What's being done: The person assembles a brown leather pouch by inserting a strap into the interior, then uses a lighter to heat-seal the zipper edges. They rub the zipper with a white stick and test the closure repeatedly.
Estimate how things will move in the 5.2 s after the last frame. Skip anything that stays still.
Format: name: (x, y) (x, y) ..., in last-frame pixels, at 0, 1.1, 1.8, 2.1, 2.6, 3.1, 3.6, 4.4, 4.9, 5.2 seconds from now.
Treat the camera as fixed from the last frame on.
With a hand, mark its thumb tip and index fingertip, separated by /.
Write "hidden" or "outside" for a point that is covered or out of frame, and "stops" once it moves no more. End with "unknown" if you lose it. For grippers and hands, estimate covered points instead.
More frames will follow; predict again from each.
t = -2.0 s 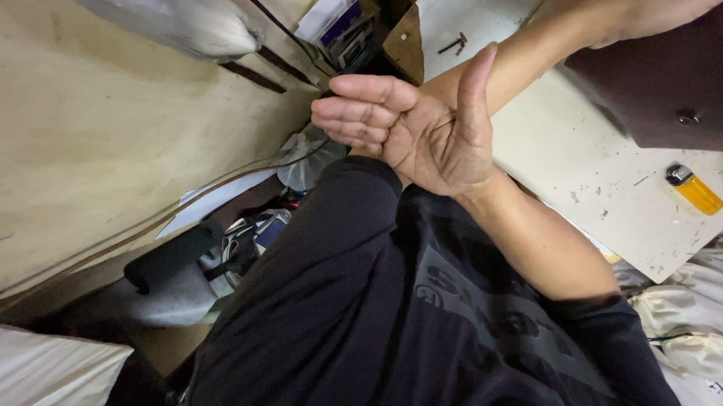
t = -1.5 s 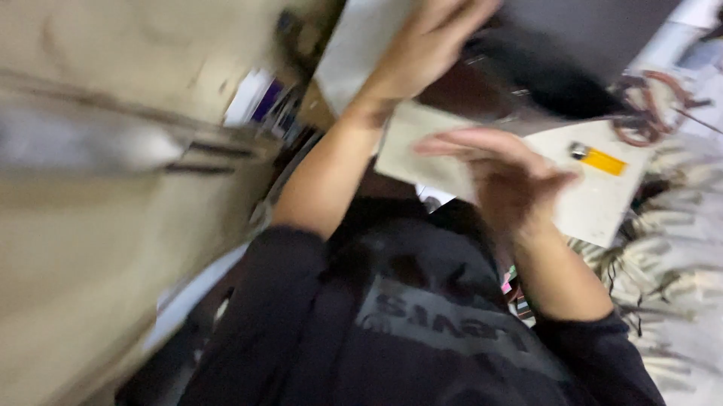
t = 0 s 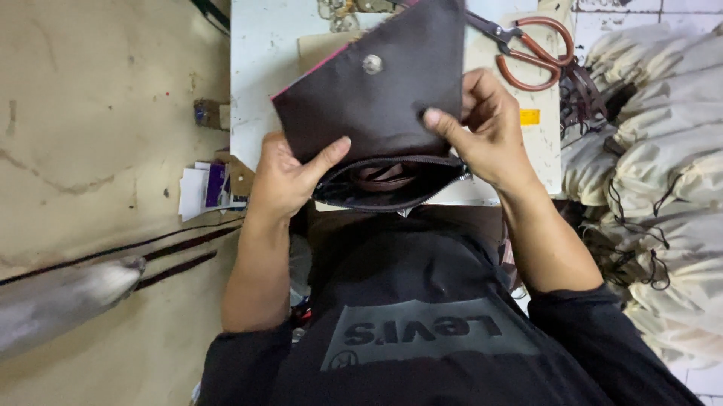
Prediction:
brown leather zipper pouch: (375, 118) (355, 112) (365, 113) (372, 105) (404, 108) (388, 118) (330, 127) (343, 156) (352, 167) (359, 167)
left hand: (345, 144)/(341, 119) (320, 92)/(306, 53) (476, 170)/(478, 155) (487, 165)/(482, 149) (403, 148)/(405, 149) (357, 150)/(349, 162) (333, 178)/(320, 164) (369, 67)/(344, 61) (397, 94)/(356, 75) (420, 107)/(375, 69)
right hand: (428, 115)/(458, 102) (479, 148)/(463, 144) (481, 156)/(476, 142) (490, 148)/(485, 136) (500, 155)/(502, 140) (491, 169)/(495, 145) (354, 148)/(346, 147) (351, 128)/(356, 127) (384, 141)/(388, 142) (408, 159)/(402, 171)

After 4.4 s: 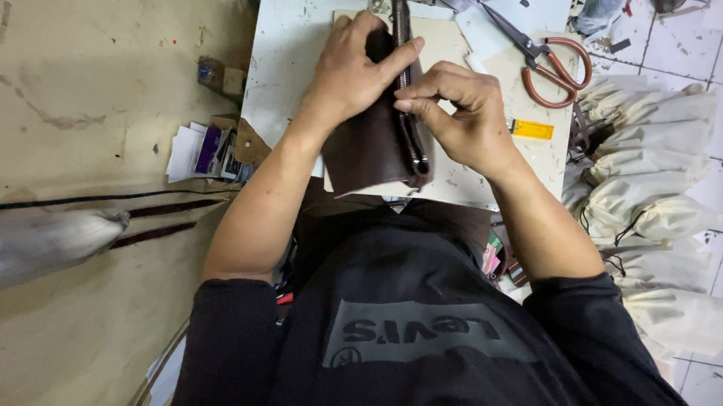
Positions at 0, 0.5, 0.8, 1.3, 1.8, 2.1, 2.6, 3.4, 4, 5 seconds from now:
brown leather zipper pouch: (375, 133) (385, 145) (391, 146) (408, 148) (404, 152) (395, 170) (402, 166) (400, 164) (397, 169) (394, 168)
white wax stick: (476, 65) (476, 65) (476, 65) (476, 65) (476, 65) (483, 73) (482, 80) (447, 96) (446, 116) (441, 169)
left hand: (416, 47)/(387, 38) (443, 78)/(404, 52) (459, 97)/(421, 51) (464, 106)/(430, 64) (451, 101)/(439, 71) (440, 100)/(444, 96) (448, 87)/(441, 74) (444, 49)/(435, 93) (442, 54)/(442, 87) (437, 49)/(425, 81)
right hand: (396, 102)/(403, 102) (430, 121)/(433, 123) (452, 142)/(440, 154) (461, 159)/(454, 173) (452, 239)/(449, 221) (483, 84)/(492, 62) (485, 86)/(489, 70) (497, 79)/(463, 72) (490, 102)/(463, 93) (467, 167)/(453, 155)

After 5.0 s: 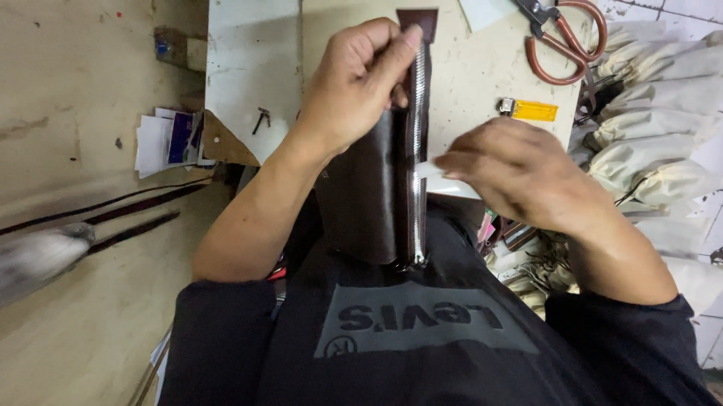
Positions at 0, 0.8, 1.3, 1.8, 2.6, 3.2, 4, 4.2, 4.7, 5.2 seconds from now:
brown leather zipper pouch: (373, 178) (371, 193) (371, 197) (371, 199) (371, 192) (370, 193) (377, 203) (374, 203) (375, 203) (380, 206)
white wax stick: (428, 170) (497, 132) (418, 157) (419, 162) (415, 199) (411, 219) (418, 220) (416, 245) stops
left hand: (419, 37)/(406, 75) (414, 94)/(403, 108) (408, 90)/(395, 113) (411, 89)/(395, 113) (407, 86)/(400, 105) (402, 90)/(394, 111) (420, 147)/(403, 107) (419, 149)/(403, 110) (420, 150)/(402, 110) (423, 153)/(405, 118)
right hand: (455, 178)/(440, 163) (482, 146)/(510, 96) (437, 167)/(425, 147) (440, 168)/(430, 152) (434, 205)/(424, 194) (433, 225)/(416, 213) (432, 227)/(418, 208) (437, 245)/(418, 240) (431, 252)/(419, 244) (438, 248)/(419, 236)

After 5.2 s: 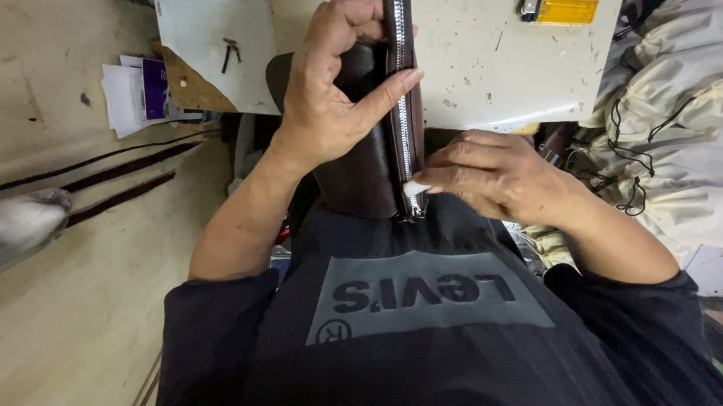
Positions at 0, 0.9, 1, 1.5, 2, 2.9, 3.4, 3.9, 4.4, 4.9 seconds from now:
brown leather zipper pouch: (368, 144) (367, 143) (367, 142) (373, 147) (376, 135) (357, 107) (348, 74) (362, 98) (383, 118) (367, 105)
white wax stick: (417, 187) (416, 167) (417, 156) (413, 136) outside outside stops
left hand: (418, 72)/(391, 23) (413, 76)/(385, 20) (412, 75)/(385, 20) (402, 57)/(390, 21) (387, 44)/(401, 16) outside (414, 183)/(383, 172) (417, 200)/(395, 209) outside outside
right hand: (441, 190)/(419, 177) (437, 164)/(422, 146) (438, 162)/(422, 145) (434, 136)/(416, 121) (429, 8)/outside (394, 216)/(387, 175) (397, 192)/(414, 192) outside outside (408, 119)/(404, 124)

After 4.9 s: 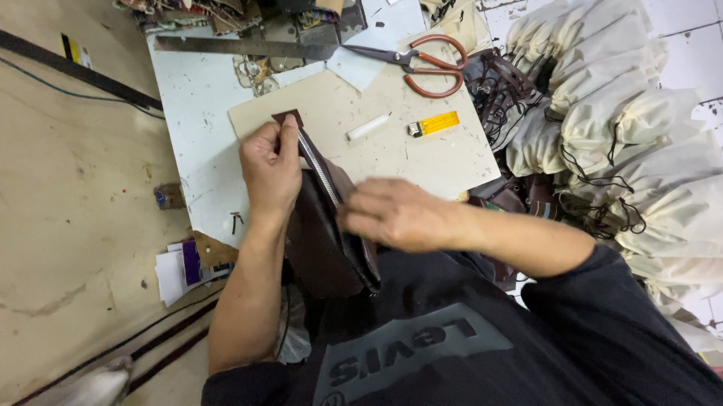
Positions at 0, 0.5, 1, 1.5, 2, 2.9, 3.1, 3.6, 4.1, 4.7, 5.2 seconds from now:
brown leather zipper pouch: (325, 223) (349, 239) (339, 238) (341, 233) (355, 230) (308, 190) (312, 186) (317, 179) (324, 181) (319, 168) (324, 166)
white wax stick: (368, 127) (368, 127) (368, 127) (368, 127) (368, 127) (368, 127) (368, 127) hidden hidden (395, 122) (396, 172)
left hand: (291, 120)/(295, 152) (346, 140)/(330, 155) (349, 137)/(335, 143) (360, 137)/(345, 144) (353, 182)/(331, 145) (355, 228)/(345, 220) (359, 229)/(352, 224) (364, 231)/(342, 222) (374, 225)/(342, 207) (348, 211)/(330, 193) (362, 214)/(350, 197)
right hand: (351, 224)/(350, 227) (386, 219)/(376, 223) (386, 225)/(390, 234) (393, 236)/(391, 239) (355, 177)/(364, 179) (344, 182)/(349, 180) (343, 176)/(351, 177) (351, 230)/(351, 232) (347, 129)/(356, 134) (390, 128)/(391, 108) (415, 175)/(415, 158)

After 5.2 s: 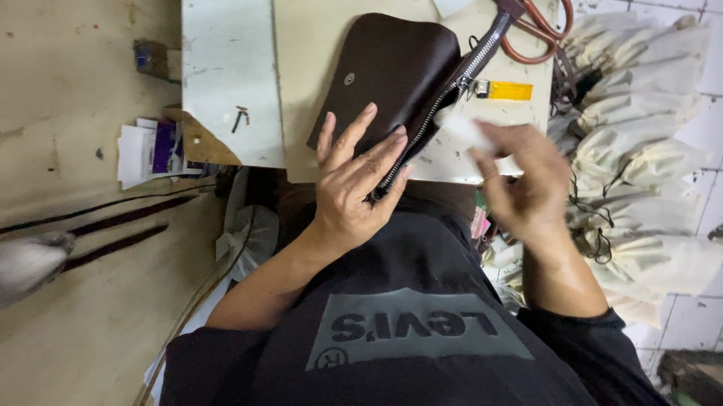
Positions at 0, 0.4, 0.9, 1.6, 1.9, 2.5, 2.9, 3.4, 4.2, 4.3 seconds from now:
brown leather zipper pouch: (390, 90) (396, 93) (397, 93) (400, 96) (402, 96) (399, 94) (381, 105) (385, 152) (348, 113) (347, 114)
white wax stick: (463, 130) (449, 133) (444, 125) (411, 171) (401, 169) (481, 97) (469, 53) (471, 62) hidden hidden
left hand: (409, 164)/(407, 139) (410, 172)/(411, 148) (410, 174)/(411, 151) (408, 175)/(409, 152) (410, 172)/(408, 154) (405, 167)/(405, 155) (381, 170)/(380, 161) (452, 45)/(416, 23) outside outside
right hand: (482, 140)/(492, 121) (454, 156)/(460, 130) (458, 148)/(460, 130) (429, 199)/(426, 176) (434, 179)/(436, 180) (489, 120)/(501, 125) (477, 83)/(484, 57) (431, 110)/(441, 92) (365, 39)/(358, 24) (367, 40)/(361, 23)

